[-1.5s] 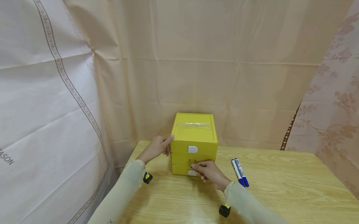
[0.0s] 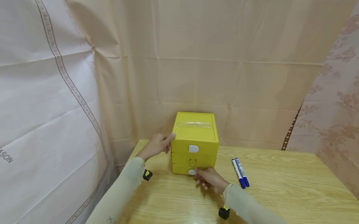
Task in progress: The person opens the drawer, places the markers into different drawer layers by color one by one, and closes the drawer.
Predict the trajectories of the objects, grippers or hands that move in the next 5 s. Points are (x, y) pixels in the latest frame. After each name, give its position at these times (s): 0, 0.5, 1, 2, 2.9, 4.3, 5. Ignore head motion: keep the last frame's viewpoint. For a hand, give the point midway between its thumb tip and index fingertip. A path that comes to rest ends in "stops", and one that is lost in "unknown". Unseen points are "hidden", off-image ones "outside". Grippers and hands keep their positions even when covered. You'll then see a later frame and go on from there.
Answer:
yellow drawer with white tab: (192, 169) (192, 170) (192, 171) (193, 177) (192, 181) stops
right hand: (195, 173) (194, 173) (194, 175) (194, 188) (194, 197) (200, 191) (211, 180)

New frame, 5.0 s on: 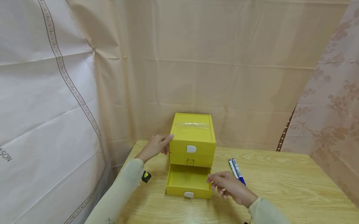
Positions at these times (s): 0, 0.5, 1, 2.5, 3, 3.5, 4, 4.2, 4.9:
right hand: (208, 179) (218, 173) (229, 171) (244, 179) (245, 181) (245, 184) (245, 185) (246, 184) (246, 180)

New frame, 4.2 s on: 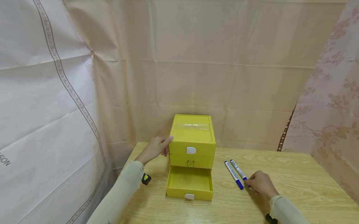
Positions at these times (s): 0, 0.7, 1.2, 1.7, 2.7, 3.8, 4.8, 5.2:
white marker with blue cap: (240, 172) (240, 168) (241, 168) (241, 167) (240, 164) (233, 160) (225, 164) (220, 168)
right hand: (247, 184) (247, 181) (246, 180) (246, 179) (244, 175) (237, 173) (231, 175) (228, 181)

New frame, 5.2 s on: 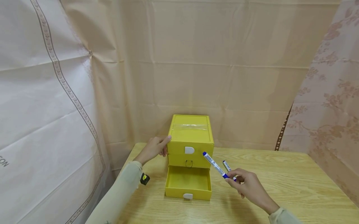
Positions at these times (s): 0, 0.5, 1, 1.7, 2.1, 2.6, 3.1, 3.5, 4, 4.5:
white marker with blue cap: (217, 166) (213, 171) (211, 172) (207, 174) (204, 175) (200, 177) (194, 179) (193, 180) (191, 182) (197, 189)
right hand: (226, 180) (224, 183) (222, 184) (218, 184) (215, 184) (212, 185) (207, 186) (206, 187) (204, 188) (203, 188)

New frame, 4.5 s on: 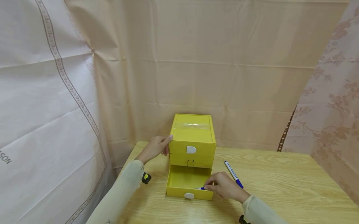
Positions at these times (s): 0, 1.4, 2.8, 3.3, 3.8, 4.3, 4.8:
right hand: (204, 188) (213, 182) (232, 180) (237, 181) (240, 186) stops

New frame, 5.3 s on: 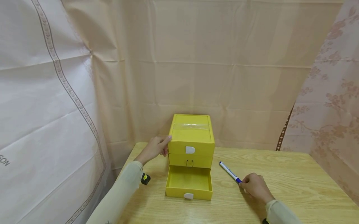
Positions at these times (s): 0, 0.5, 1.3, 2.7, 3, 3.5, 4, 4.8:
white marker with blue cap: (231, 174) (232, 173) (231, 173) (228, 175) (228, 175) (227, 176) (227, 177) (220, 178)
right hand: (241, 186) (241, 186) (241, 187) (240, 189) (239, 189) (238, 189) (238, 191) (232, 191)

